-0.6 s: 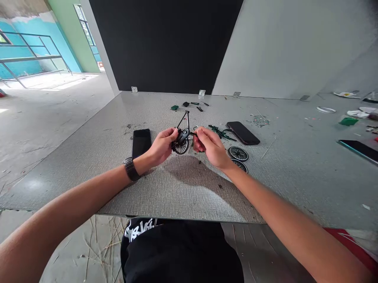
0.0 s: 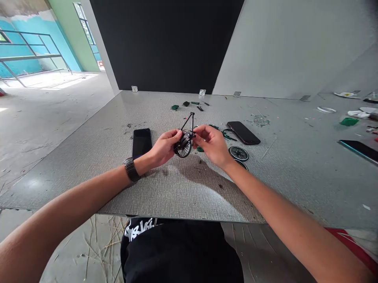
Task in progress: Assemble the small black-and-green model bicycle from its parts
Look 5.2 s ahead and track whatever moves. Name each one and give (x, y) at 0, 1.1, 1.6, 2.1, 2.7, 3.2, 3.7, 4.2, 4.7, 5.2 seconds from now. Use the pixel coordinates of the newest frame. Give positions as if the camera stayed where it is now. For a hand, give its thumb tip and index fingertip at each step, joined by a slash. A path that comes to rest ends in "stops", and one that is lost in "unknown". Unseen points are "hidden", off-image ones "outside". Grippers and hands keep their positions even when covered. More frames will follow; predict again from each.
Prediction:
left hand: (183, 132)/(184, 137) (178, 134)/(180, 135) (181, 132)/(183, 136) (185, 139)/(188, 142) (181, 135)/(184, 132) (181, 134)/(185, 133) (181, 135)/(186, 134) (186, 144)/(193, 143) (186, 139)/(190, 140) (186, 137)/(187, 142)
right hand: (191, 136)/(192, 135) (193, 134)/(192, 131) (189, 136)/(190, 142) (199, 131)/(200, 146) (185, 142)/(187, 143) (187, 141)/(188, 143) (186, 139)/(189, 142) (198, 134)/(193, 129) (192, 137)/(196, 147) (198, 131)/(202, 145)

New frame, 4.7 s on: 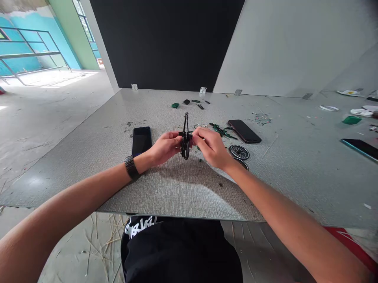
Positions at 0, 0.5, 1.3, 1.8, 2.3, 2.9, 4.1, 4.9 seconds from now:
left hand: (186, 137)/(190, 138) (187, 135)/(187, 140) (182, 128)/(179, 136) (187, 135)/(181, 143) (183, 131)/(179, 134) (183, 128)/(180, 134) (183, 130)/(179, 136) (186, 132)/(181, 139)
right hand: (192, 135)/(197, 145) (199, 128)/(203, 143) (197, 130)/(201, 144) (199, 127)/(199, 137) (196, 131)/(197, 144) (194, 131)/(197, 145) (198, 129)/(200, 145) (201, 127)/(201, 142)

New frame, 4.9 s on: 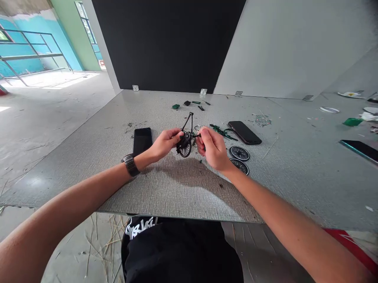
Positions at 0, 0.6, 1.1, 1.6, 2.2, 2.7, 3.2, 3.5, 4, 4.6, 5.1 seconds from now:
black model bicycle frame with rear wheel: (185, 141) (182, 137) (180, 135) (181, 137) (184, 140) (185, 140) (191, 145) (185, 137) (186, 138) (190, 139) (190, 135)
left hand: (186, 133)/(181, 140) (182, 128)/(183, 135) (179, 130)/(182, 133) (182, 137)/(186, 137) (183, 138)/(188, 139) (185, 132)/(185, 139) (192, 137)/(191, 144) (184, 128)/(183, 136) (185, 130)/(184, 137) (189, 132)/(187, 137) (186, 128)/(179, 136)
right hand: (201, 129)/(202, 143) (196, 131)/(190, 140) (184, 141)/(187, 140) (189, 142)/(187, 143) (194, 139)/(192, 138) (196, 135)/(197, 137) (204, 130)/(200, 137) (197, 132)/(198, 147) (193, 131)/(196, 142) (197, 128)/(198, 139) (206, 124)/(208, 139)

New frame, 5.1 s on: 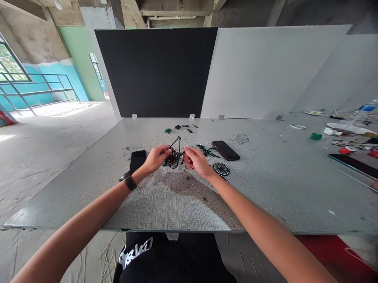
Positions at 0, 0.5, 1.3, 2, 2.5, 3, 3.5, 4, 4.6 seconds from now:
black model bicycle frame with rear wheel: (174, 156) (174, 156) (167, 158) (166, 159) (166, 162) (167, 160) (167, 161) stops
left hand: (171, 150)/(167, 156) (171, 150)/(171, 154) (163, 152)/(161, 157) (165, 152)/(161, 159) (165, 155)/(161, 161) (164, 152)/(160, 159) stops
right hand: (183, 147)/(188, 158) (179, 151)/(182, 160) (176, 158)/(172, 158) (173, 164)/(170, 165) (169, 161)/(172, 160) (175, 154)/(177, 154) (169, 163)/(173, 163) (175, 156)/(178, 157) (170, 164)/(173, 163)

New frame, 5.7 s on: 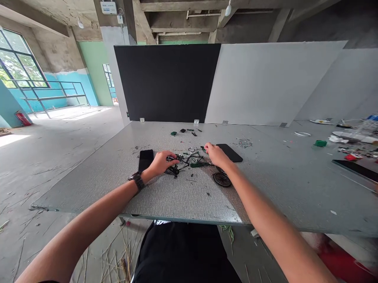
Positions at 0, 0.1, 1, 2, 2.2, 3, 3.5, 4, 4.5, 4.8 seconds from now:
black model bicycle frame with rear wheel: (174, 164) (174, 164) (177, 162) (177, 161) (177, 161) (176, 161) (176, 161) (169, 153) (165, 151) (165, 151)
left hand: (179, 161)/(177, 159) (179, 161)/(177, 159) (180, 163)/(179, 153) (180, 163)/(177, 153) (180, 163)/(176, 152) (180, 162)/(180, 153) (179, 161)/(178, 153) (170, 149)/(168, 142) (165, 146)/(162, 140) (165, 146)/(162, 139)
right hand: (208, 150)/(204, 149) (203, 148)/(199, 146) (181, 154)/(180, 153) (183, 155)/(178, 153) (183, 153)/(177, 152) (183, 158)/(179, 155) (182, 158)/(179, 154) (176, 162)/(171, 159) (172, 171)/(168, 172) (167, 185)/(167, 177)

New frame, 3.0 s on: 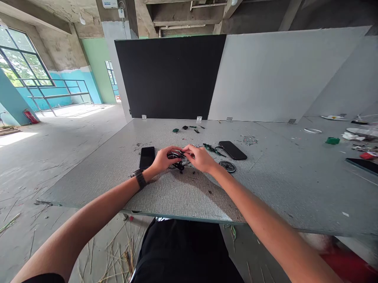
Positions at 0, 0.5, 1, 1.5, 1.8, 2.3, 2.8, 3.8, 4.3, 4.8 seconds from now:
black model bicycle frame with rear wheel: (178, 159) (178, 159) (170, 151) (167, 148) (167, 149) (169, 150) (175, 152) (175, 154) (174, 156) (175, 157)
left hand: (181, 160)/(182, 150) (180, 159)/(180, 151) (172, 146)/(170, 139) (167, 144)/(164, 137) (167, 143)/(164, 137) (169, 145)/(166, 137) (174, 149)/(172, 142) (173, 147)/(171, 145) (174, 148)/(173, 148) (176, 149)/(175, 150)
right hand: (185, 155)/(181, 153) (183, 155)/(181, 152) (178, 159)/(173, 157) (173, 168)/(169, 170) (168, 183)/(168, 174) (176, 165)/(178, 163) (179, 161)/(180, 147) (176, 165)/(180, 151) (179, 164)/(175, 158) (179, 161)/(181, 165)

